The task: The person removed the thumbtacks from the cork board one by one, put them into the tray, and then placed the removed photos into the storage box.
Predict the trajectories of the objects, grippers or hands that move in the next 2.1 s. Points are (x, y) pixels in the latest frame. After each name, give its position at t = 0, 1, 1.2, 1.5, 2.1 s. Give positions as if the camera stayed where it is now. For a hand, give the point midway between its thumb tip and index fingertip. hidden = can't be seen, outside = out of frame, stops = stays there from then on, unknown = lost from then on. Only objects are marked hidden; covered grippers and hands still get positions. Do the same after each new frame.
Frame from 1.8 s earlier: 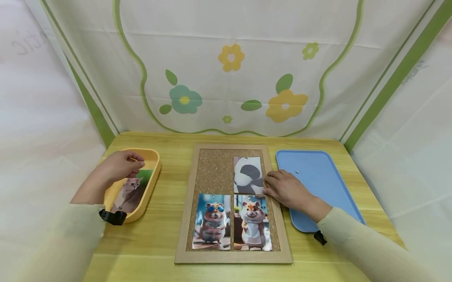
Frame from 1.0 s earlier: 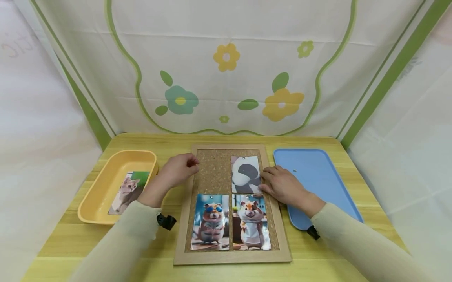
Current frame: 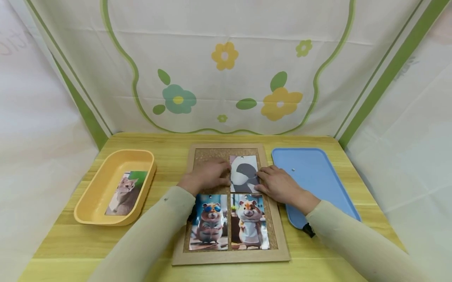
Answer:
right hand: (256, 181) (257, 180) (258, 179) (261, 173) unknown

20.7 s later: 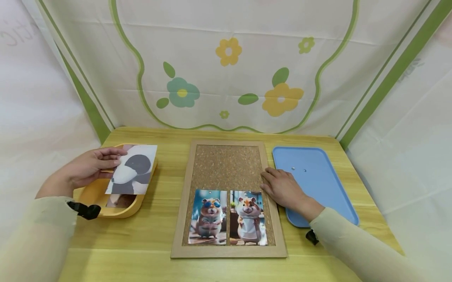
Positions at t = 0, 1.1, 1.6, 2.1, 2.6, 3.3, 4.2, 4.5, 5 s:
grey and white panda photo: (132, 169) (125, 177) (124, 181) (123, 185) (131, 185) stops
left hand: (121, 158) (118, 166) (119, 170) (118, 172) (116, 166) (159, 173) (194, 203) (200, 215) (200, 217)

